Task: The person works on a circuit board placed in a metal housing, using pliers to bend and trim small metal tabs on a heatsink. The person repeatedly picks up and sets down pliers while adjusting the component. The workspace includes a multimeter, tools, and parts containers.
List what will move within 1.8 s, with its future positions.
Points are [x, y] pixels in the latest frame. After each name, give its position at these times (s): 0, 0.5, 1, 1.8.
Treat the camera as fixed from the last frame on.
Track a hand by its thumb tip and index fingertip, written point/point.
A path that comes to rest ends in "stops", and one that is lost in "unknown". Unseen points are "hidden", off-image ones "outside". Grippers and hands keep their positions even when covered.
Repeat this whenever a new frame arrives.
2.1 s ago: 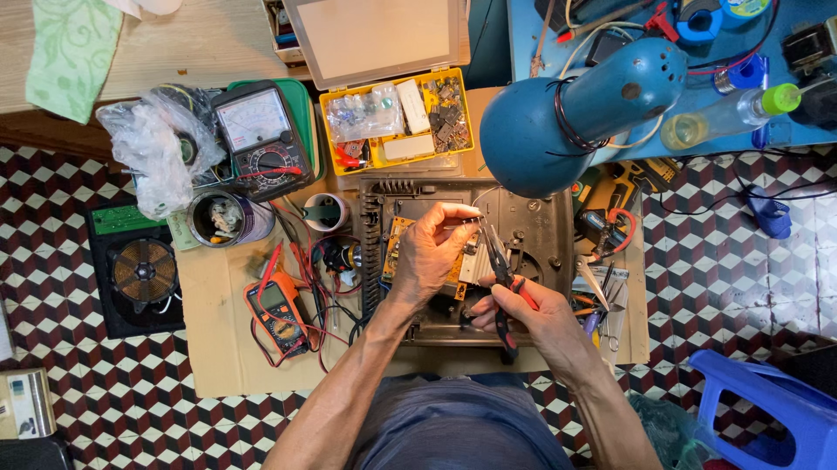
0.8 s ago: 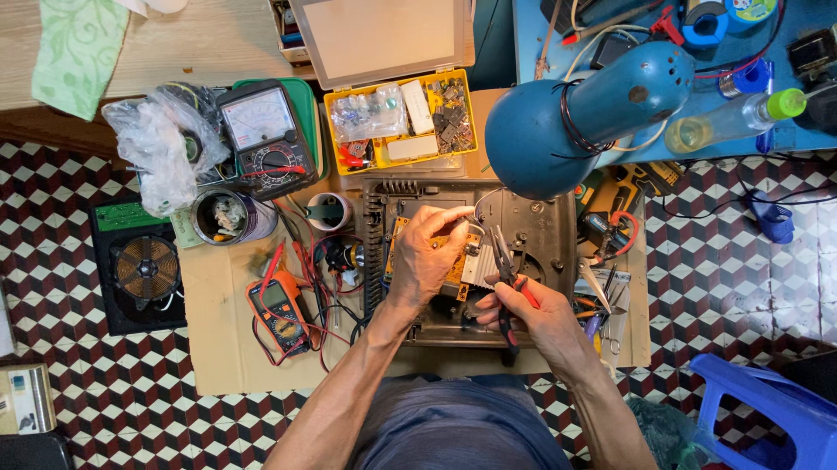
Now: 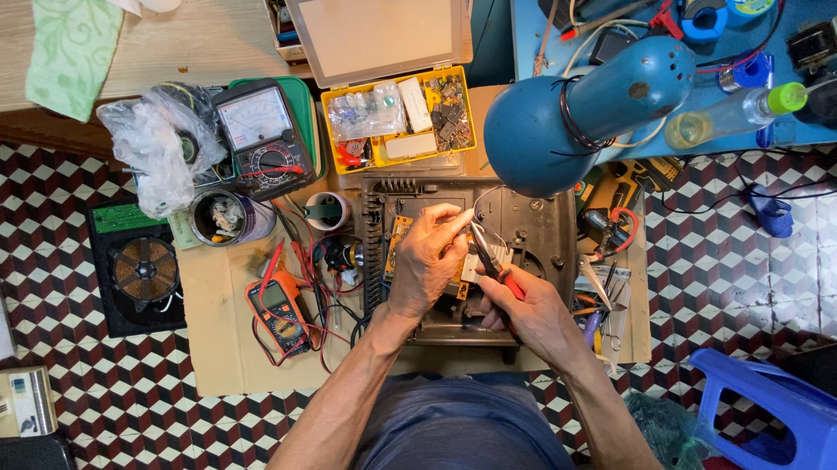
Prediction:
left hand: [463, 237]/[470, 209] [451, 227]/[463, 231] [457, 228]/[461, 219] [457, 231]/[467, 222]
right hand: [488, 281]/[476, 278] [491, 286]/[490, 279] [493, 287]/[495, 268] [490, 288]/[493, 263]

